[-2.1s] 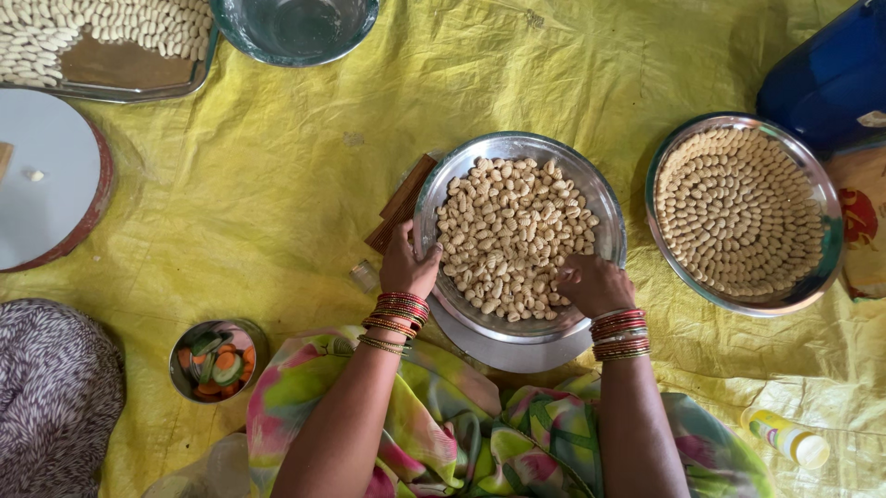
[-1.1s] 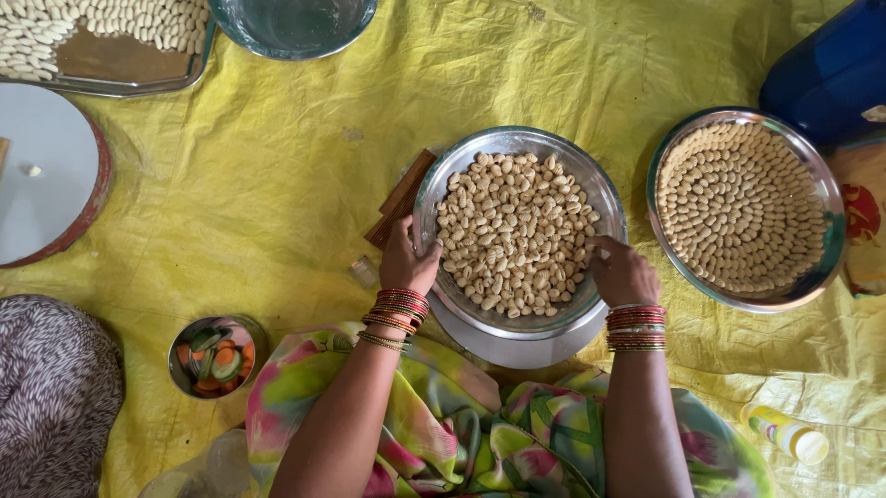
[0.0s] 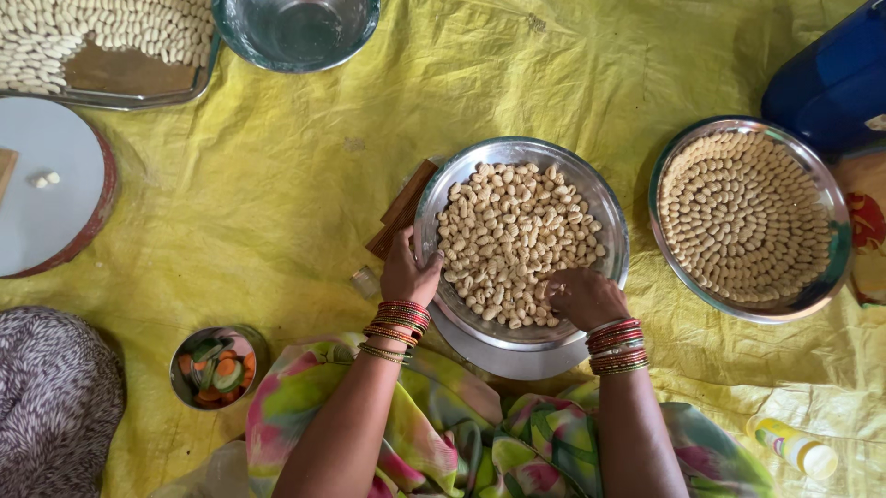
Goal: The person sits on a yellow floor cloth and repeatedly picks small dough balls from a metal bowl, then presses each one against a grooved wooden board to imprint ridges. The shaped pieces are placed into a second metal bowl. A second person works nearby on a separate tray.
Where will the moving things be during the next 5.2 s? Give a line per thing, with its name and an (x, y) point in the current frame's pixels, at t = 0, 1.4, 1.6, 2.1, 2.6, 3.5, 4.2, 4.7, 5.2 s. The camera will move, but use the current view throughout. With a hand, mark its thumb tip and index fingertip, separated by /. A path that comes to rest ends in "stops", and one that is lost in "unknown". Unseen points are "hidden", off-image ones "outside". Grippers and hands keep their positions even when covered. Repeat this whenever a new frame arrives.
right hand: (549, 296)/(548, 287) (542, 285)/(551, 296) (543, 294)/(557, 297) (576, 276)/(589, 274) (583, 260)/(588, 260) (557, 289)/(571, 284) (563, 285)/(575, 285) (565, 287)/(575, 287) (565, 283)/(581, 279)

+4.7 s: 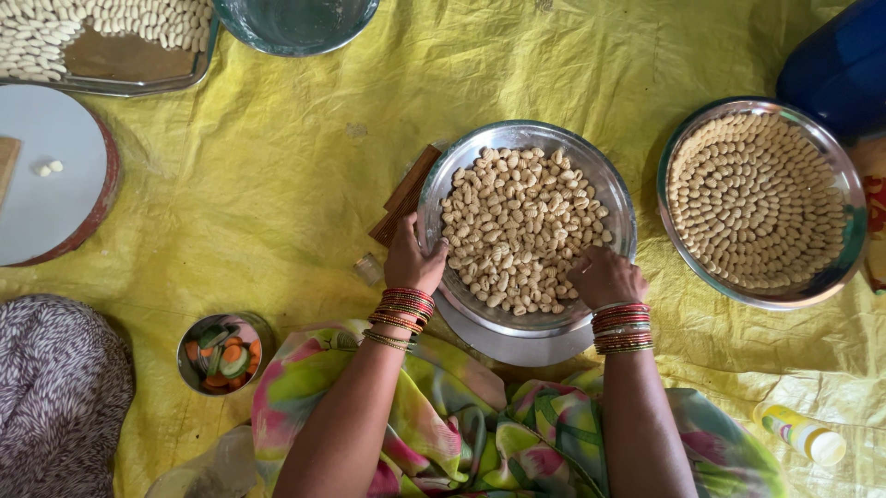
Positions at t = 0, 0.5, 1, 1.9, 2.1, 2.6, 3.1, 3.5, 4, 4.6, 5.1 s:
small handful of dough pieces: hidden hidden hidden hidden hidden hidden hidden hidden hidden (687, 251) (666, 246)
right hand: (571, 274)/(581, 275) (571, 271)/(587, 266) (576, 247)/(581, 246) (554, 273)/(552, 259) (548, 269)/(550, 262) (547, 266)/(554, 259) (552, 268)/(555, 261) (593, 240)/(594, 243) (569, 238)/(567, 234) (688, 232)/(693, 231) (675, 241)/(672, 236)

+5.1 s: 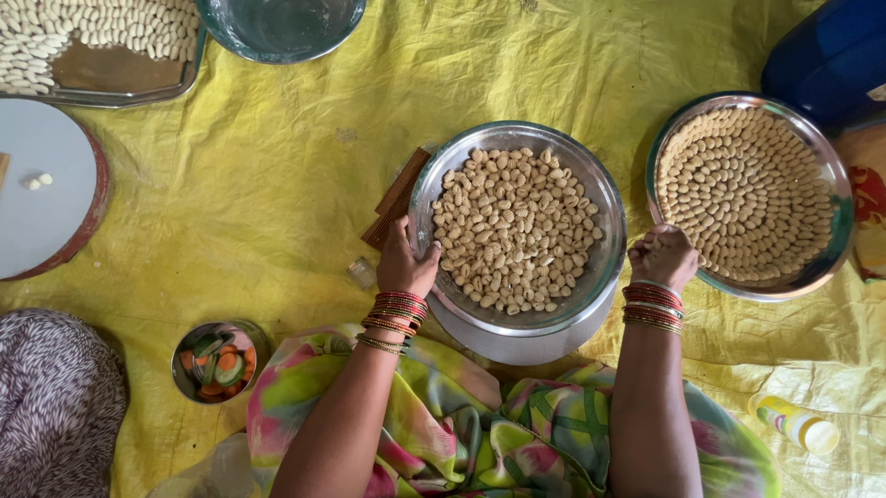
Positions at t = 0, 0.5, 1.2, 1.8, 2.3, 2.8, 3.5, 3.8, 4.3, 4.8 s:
small handful of dough pieces: (656, 242) hidden hidden hidden hidden hidden (509, 265) (515, 263) (525, 260) (536, 256)
right hand: (665, 237)/(661, 232) (706, 210)/(676, 245) (550, 260)/(563, 259) (638, 214)/(630, 230) (679, 211)/(651, 255) (560, 228)/(549, 217) (499, 264)/(501, 265) (575, 246)/(581, 242) (541, 251)/(553, 237) (507, 254)/(515, 250)

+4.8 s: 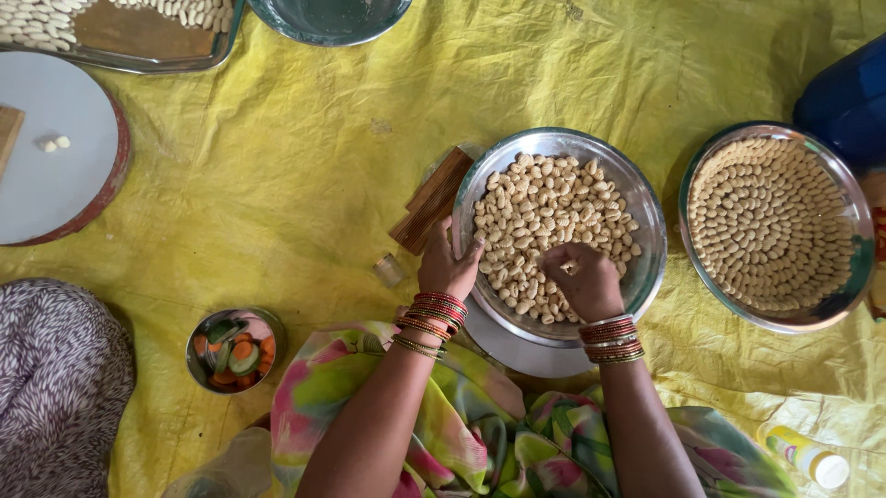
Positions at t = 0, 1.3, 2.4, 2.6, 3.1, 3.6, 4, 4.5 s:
right hand: (540, 261)/(547, 257) (557, 272)/(565, 258) (572, 266)/(576, 255) (552, 297)/(556, 289) (588, 250)/(590, 252) (560, 253)/(570, 251) (556, 254)/(566, 251) (612, 243)/(614, 246)

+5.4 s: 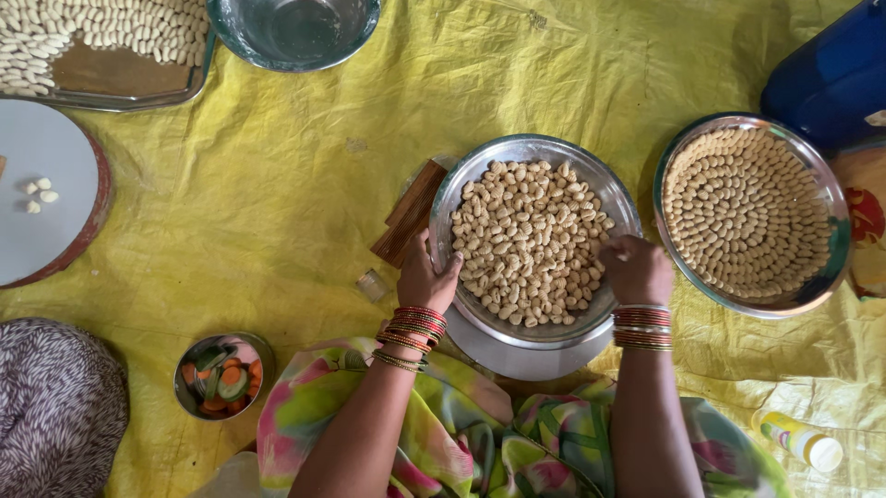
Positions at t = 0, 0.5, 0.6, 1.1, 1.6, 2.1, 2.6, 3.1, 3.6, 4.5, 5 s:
steel bowl of loosely piled dough pieces: (536, 239) (536, 240) (536, 240) (536, 238) (535, 239) (535, 240) (536, 239) (541, 228) (581, 141) (594, 82) (594, 82)
left hand: (460, 254)/(426, 228) (462, 255)/(429, 228) (462, 254)/(428, 228) (461, 253)/(429, 229) (460, 253)/(428, 228) (459, 253)/(427, 228) (456, 256)/(418, 229) (464, 239)/(419, 205) (457, 247)/(420, 213) (462, 246)/(430, 215) (457, 243)/(426, 209)
right hand: (603, 246)/(607, 248) (604, 237)/(602, 241) (561, 241)/(559, 240) (527, 258)/(523, 248) (526, 265)/(524, 253) (528, 263)/(532, 256) (630, 271)/(637, 271) (623, 278)/(618, 287) (627, 194)/(621, 211) (450, 188)/(470, 160) (447, 188)/(458, 169)

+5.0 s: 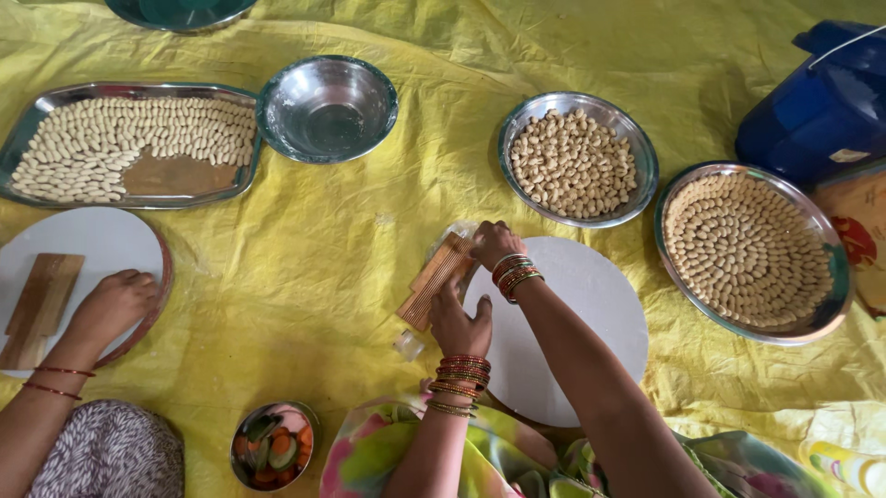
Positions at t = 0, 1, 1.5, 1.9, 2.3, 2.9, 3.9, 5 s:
grooved wooden board: (436, 281) (520, 292) (551, 333) (549, 328) (544, 325) (539, 320) (547, 313) (547, 313)
small handful of dough pieces: hidden hidden hidden hidden (592, 321) hidden hidden (559, 329)
left hand: (486, 299)/(455, 273) (478, 278)/(456, 271) (512, 308)/(510, 304) (516, 315)/(506, 305) (507, 315)/(504, 309) (505, 331)/(479, 302) (543, 326)/(539, 331) (531, 331)/(530, 336)
right hand: (469, 254)/(477, 237) (564, 274)/(570, 290) (584, 331)/(601, 364) (585, 322)/(579, 308) (592, 303)/(586, 307) (593, 310)/(585, 301) (552, 333)/(547, 321) (558, 339)/(554, 321)

